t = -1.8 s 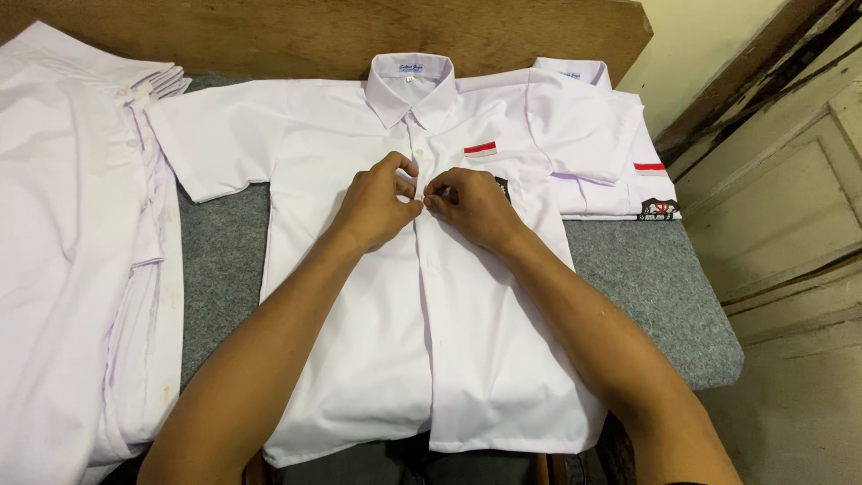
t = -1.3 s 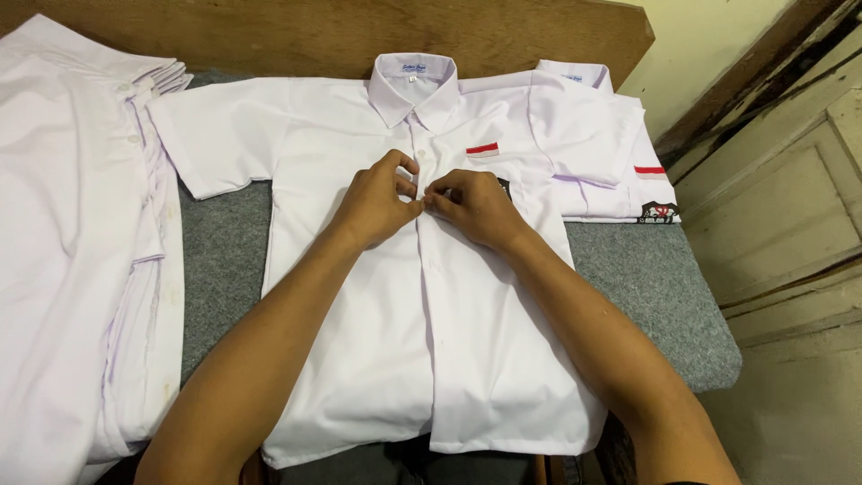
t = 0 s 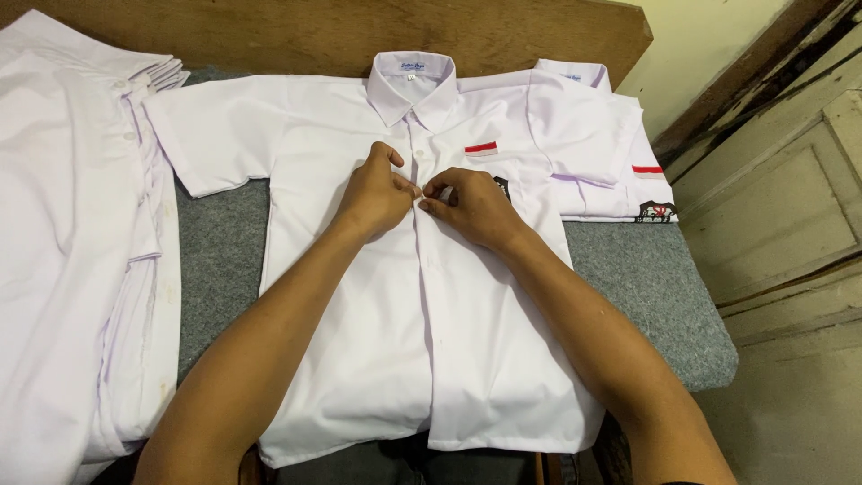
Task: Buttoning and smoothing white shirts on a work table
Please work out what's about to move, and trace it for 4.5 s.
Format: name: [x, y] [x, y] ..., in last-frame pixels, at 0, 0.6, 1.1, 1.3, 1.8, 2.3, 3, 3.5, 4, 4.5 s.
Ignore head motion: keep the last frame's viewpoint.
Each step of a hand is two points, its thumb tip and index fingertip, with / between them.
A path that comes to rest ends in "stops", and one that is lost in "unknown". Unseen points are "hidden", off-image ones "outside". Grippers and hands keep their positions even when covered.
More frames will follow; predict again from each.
left hand: [414, 194]/[402, 170] [414, 195]/[404, 169] [415, 192]/[407, 170] [412, 193]/[404, 169] [413, 192]/[401, 169] [415, 191]/[398, 172] [410, 199]/[403, 173] [413, 209]/[408, 189] [433, 241]/[410, 247] [429, 248]/[409, 259]
right hand: [429, 205]/[429, 193] [434, 202]/[432, 196] [429, 201]/[429, 194] [430, 202]/[429, 194] [426, 209]/[426, 195] [426, 208]/[428, 195] [430, 202]/[428, 195] [428, 193]/[425, 191] [426, 201]/[415, 190] [434, 166]/[423, 138]

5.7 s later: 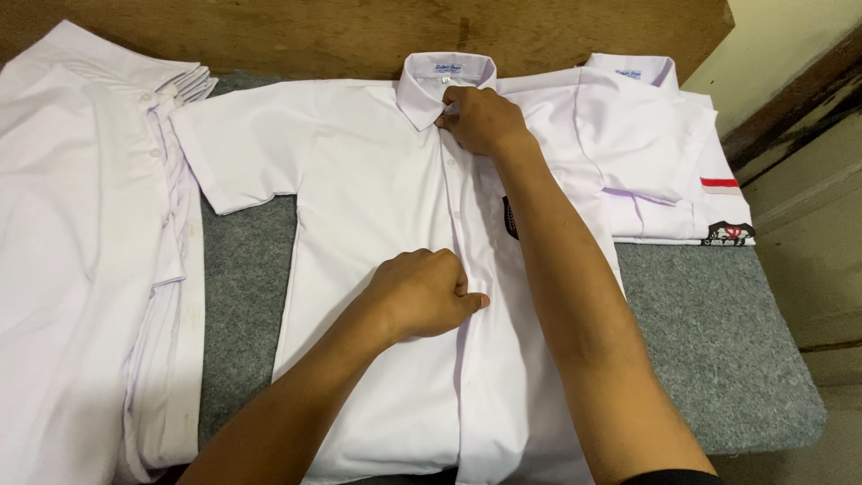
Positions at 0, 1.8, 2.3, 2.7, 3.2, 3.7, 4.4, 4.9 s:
right hand: [444, 120]/[449, 116] [447, 118]/[454, 112] [474, 159]/[458, 116] [506, 254]/[491, 247] [539, 240]/[529, 235] [709, 117]/[727, 127] [752, 110]/[739, 122] [717, 133]/[744, 129]

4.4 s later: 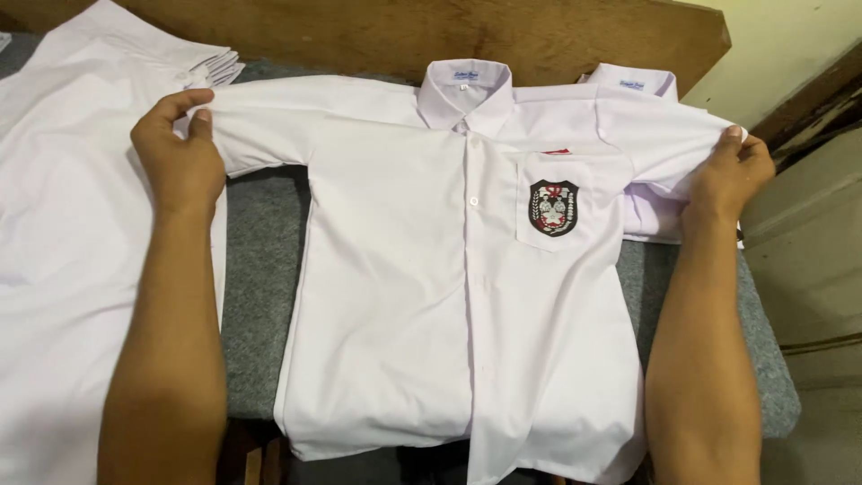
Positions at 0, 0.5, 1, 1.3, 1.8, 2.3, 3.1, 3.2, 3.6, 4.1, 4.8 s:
left hand: [201, 115]/[213, 97] [311, 155]/[300, 108] [348, 192]/[336, 154] [356, 206]/[332, 158] [428, 233]/[432, 207] [450, 251]/[458, 239] [460, 262]/[464, 248] [470, 272]/[474, 258] [485, 308]/[486, 308] [499, 377]/[494, 379] outside
right hand: [739, 128]/[727, 139] [706, 146]/[731, 144] [682, 129]/[682, 116] [590, 153]/[584, 146] [503, 205]/[496, 198] [486, 227]/[485, 215] stops

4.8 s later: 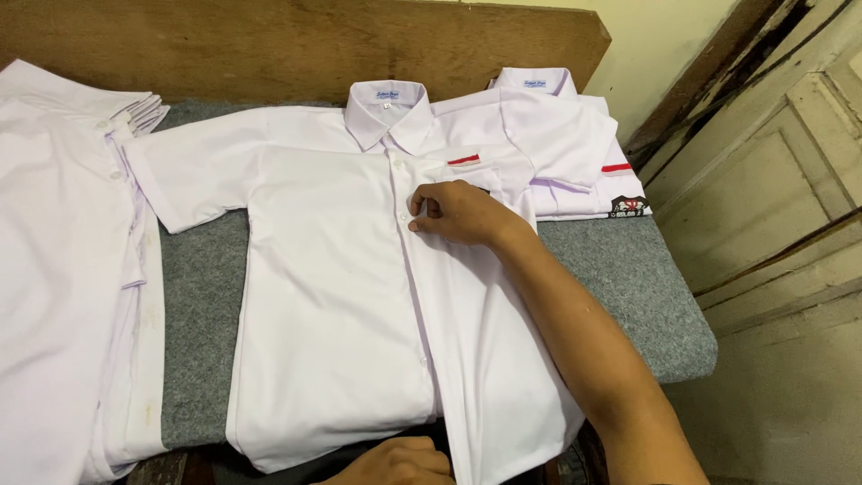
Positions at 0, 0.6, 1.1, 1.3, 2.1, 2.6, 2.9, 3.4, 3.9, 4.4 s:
left hand: [448, 481]/outside outside [435, 468]/[450, 464] [418, 391]/[430, 336] [408, 376]/[409, 320] [394, 341]/[399, 307] [386, 301]/[413, 277] [408, 296]/[411, 279] stops
right hand: [414, 226]/[418, 221] [414, 226]/[419, 221] [414, 227]/[418, 222] [414, 227]/[418, 219] [413, 226]/[417, 221] [422, 266]/[430, 254] [403, 293]/[429, 288] [418, 278]/[432, 280] [421, 285]/[427, 278] [424, 269]/[421, 266]

